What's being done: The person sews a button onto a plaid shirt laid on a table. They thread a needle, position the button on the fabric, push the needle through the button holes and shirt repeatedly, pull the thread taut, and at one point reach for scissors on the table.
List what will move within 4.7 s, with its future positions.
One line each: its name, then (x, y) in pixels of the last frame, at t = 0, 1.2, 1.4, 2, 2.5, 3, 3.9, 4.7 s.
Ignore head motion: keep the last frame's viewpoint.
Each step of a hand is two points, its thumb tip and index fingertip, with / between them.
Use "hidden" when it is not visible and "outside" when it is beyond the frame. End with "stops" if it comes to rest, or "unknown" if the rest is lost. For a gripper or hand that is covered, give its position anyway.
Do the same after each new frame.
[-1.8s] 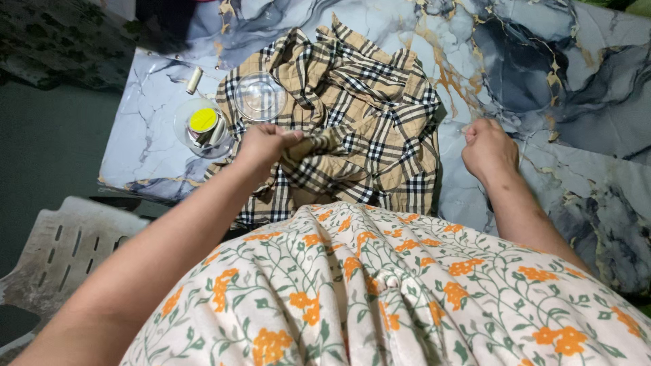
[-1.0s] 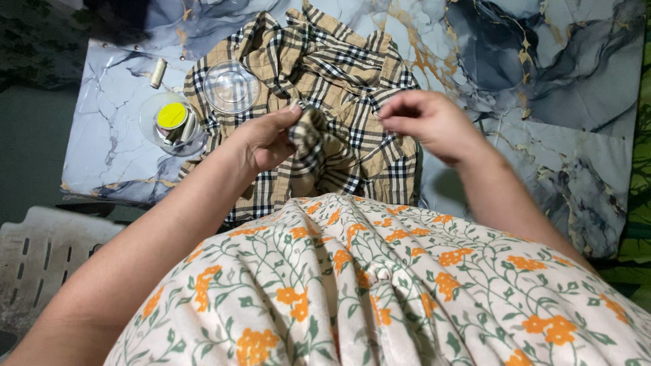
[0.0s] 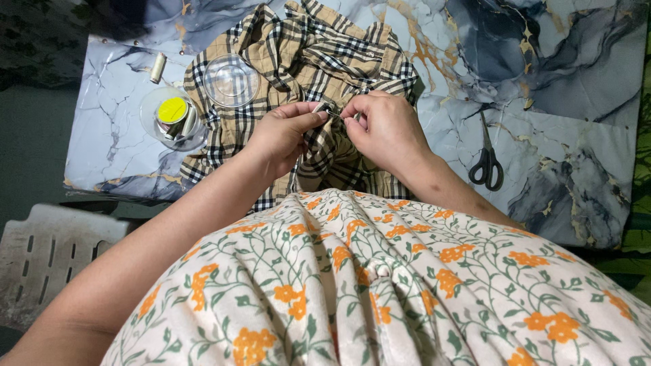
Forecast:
threaded sewing needle: (337, 115) (338, 121) (338, 121) hidden hidden (356, 86) hidden hidden
left hand: (321, 116)/(322, 109) (324, 121)/(325, 111) (329, 122)/(328, 113) (333, 123)/(336, 114) (336, 112)/(334, 103) (341, 106)/(341, 96) (300, 100)/(306, 92) (281, 104)/(286, 100)
right hand: (348, 122)/(348, 116) (348, 127)/(349, 123) (347, 127)/(348, 123) (343, 121)/(343, 118) (355, 93)/(354, 90) (363, 73)/(362, 75) (431, 60)/(434, 59) (459, 121)/(460, 116)

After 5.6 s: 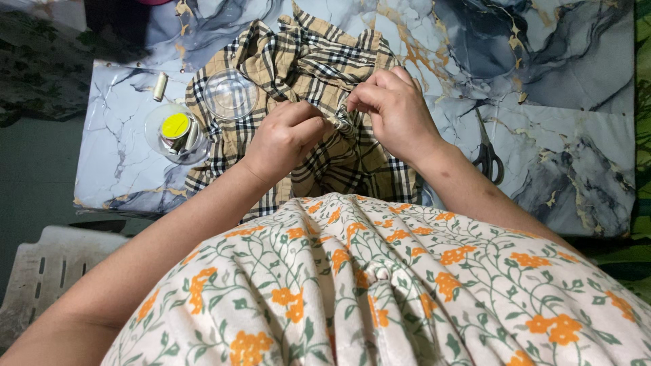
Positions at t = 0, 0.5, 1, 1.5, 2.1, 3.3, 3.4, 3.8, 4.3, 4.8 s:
small black button: hidden hidden (351, 135) (353, 134) (353, 134) (331, 124) (329, 125) (319, 126) (308, 128) (298, 129)
left hand: (321, 136)/(325, 130) (332, 135)/(334, 126) (342, 137)/(344, 132) (343, 134)/(345, 129) (344, 135)/(345, 131) (324, 128)/(326, 128) (315, 125)/(317, 124) (243, 121)/(241, 121) (239, 122)/(237, 123) (293, 132)/(300, 136)
right hand: (372, 105)/(353, 108) (366, 112)/(356, 116) (361, 136)/(355, 133) (362, 136)/(359, 133) (362, 138)/(357, 134) (335, 99)/(339, 99) (353, 85)/(355, 86) (429, 106)/(432, 110) (438, 116)/(438, 117) (405, 116)/(395, 112)

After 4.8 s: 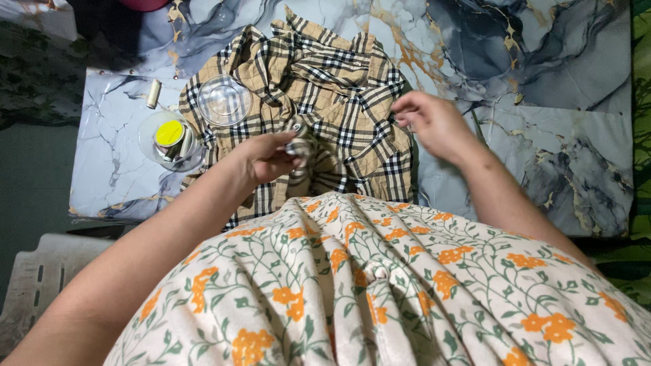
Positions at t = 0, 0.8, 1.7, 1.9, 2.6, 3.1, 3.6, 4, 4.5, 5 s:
threaded sewing needle: hidden (343, 119) (338, 117) (342, 116) (351, 115) (357, 114) (402, 109) (434, 105) (470, 101) (462, 117)
small black button: (297, 128) (333, 116) hidden hidden hidden hidden hidden hidden hidden hidden
left hand: (292, 131)/(299, 135) (324, 119)/(326, 117) (332, 117)/(333, 111) (334, 120)/(337, 117) (333, 128)/(331, 125) (341, 129)/(347, 121) (335, 132)/(339, 128) (334, 135)/(342, 134) (253, 115)/(258, 114) (254, 116)/(254, 109)
right hand: (404, 115)/(395, 111) (356, 123)/(353, 117) (348, 121)/(350, 116) (345, 117)/(350, 113) (355, 104)/(357, 95) (360, 91)/(357, 97) (353, 118)/(347, 113) (396, 84)/(393, 85) (477, 106)/(477, 111) (475, 118)/(472, 114)

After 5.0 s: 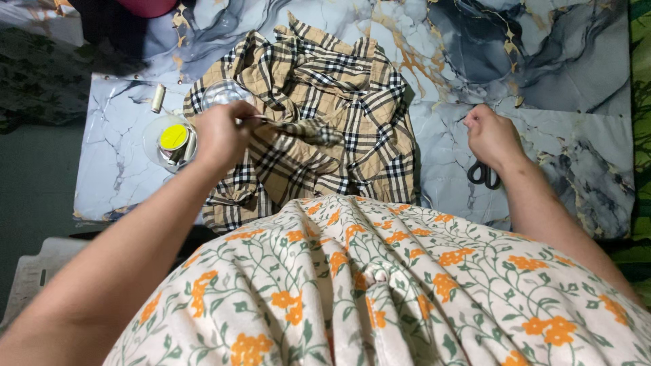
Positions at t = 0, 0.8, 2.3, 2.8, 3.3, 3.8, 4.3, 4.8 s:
threaded sewing needle: (461, 120) (371, 112) (353, 126) (352, 107) (351, 110) (356, 126) hidden hidden
left hand: (253, 121)/(254, 114) (314, 126)/(321, 126) (331, 124)/(329, 115) (333, 127)/(331, 122) (336, 132)/(331, 127) (348, 133)/(350, 126) (349, 136)/(348, 128) (347, 131)/(344, 122)
right hand: (473, 120)/(470, 117) (385, 112)/(379, 110) (362, 125)/(358, 123) (372, 102)/(362, 101) (376, 103)/(361, 105) (377, 117)/(360, 120) (365, 130)/(361, 131) (366, 130)/(360, 128)

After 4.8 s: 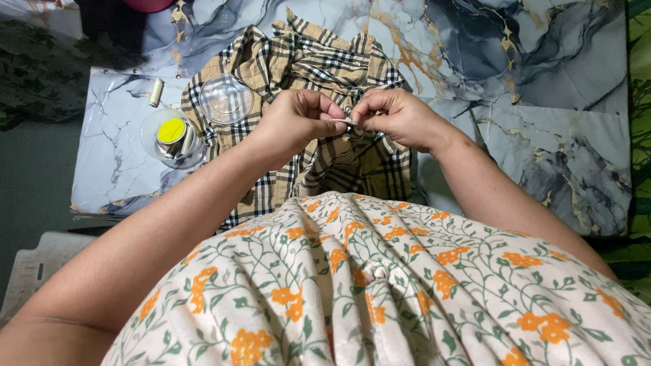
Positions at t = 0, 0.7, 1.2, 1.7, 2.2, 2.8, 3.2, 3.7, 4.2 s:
threaded sewing needle: hidden hidden hidden (338, 92) (394, 89) (446, 87) (351, 116) (333, 119) (333, 120)
small black button: (349, 127) (349, 125) (337, 116) hidden hidden hidden (297, 114) (324, 115) (327, 115)
left hand: (342, 127)/(340, 118) (339, 125)/(338, 118) (326, 118)/(322, 115) (322, 125)/(317, 121) (244, 131)/(238, 120) (240, 124)/(236, 123) (294, 117)/(297, 116) (315, 123)/(317, 115) (318, 122)/(321, 111)
right hand: (362, 126)/(356, 124) (359, 132)/(350, 128) (347, 117)/(343, 107) (353, 82)/(356, 81) (445, 78)/(445, 74) (446, 90)/(444, 88) (367, 113)/(359, 109) (345, 124)/(344, 119) (344, 124)/(341, 118)

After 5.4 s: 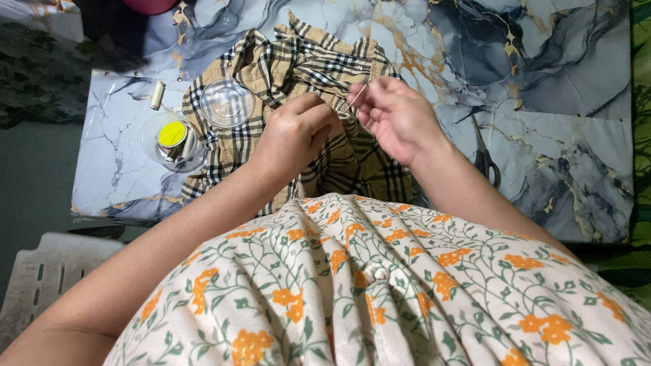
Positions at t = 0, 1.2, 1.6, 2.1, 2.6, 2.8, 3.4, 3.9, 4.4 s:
threaded sewing needle: (357, 97) hidden (516, 56) (431, 84) (339, 115) (340, 117) (343, 123) hidden hidden
left hand: (329, 127)/(332, 125) (291, 114)/(294, 112) (252, 113)/(259, 112) (294, 122)/(290, 117) (321, 137)/(313, 129) (318, 139)/(315, 132) (325, 139)/(321, 131) (337, 136)/(337, 127) (340, 128)/(337, 121)
right hand: (375, 85)/(372, 88) (439, 55)/(437, 56) (530, 51)/(523, 57) (397, 93)/(388, 90) (367, 106)/(347, 108) (369, 108)/(348, 111) (365, 114)/(350, 118) (358, 137)/(352, 133) (359, 132)/(354, 128)

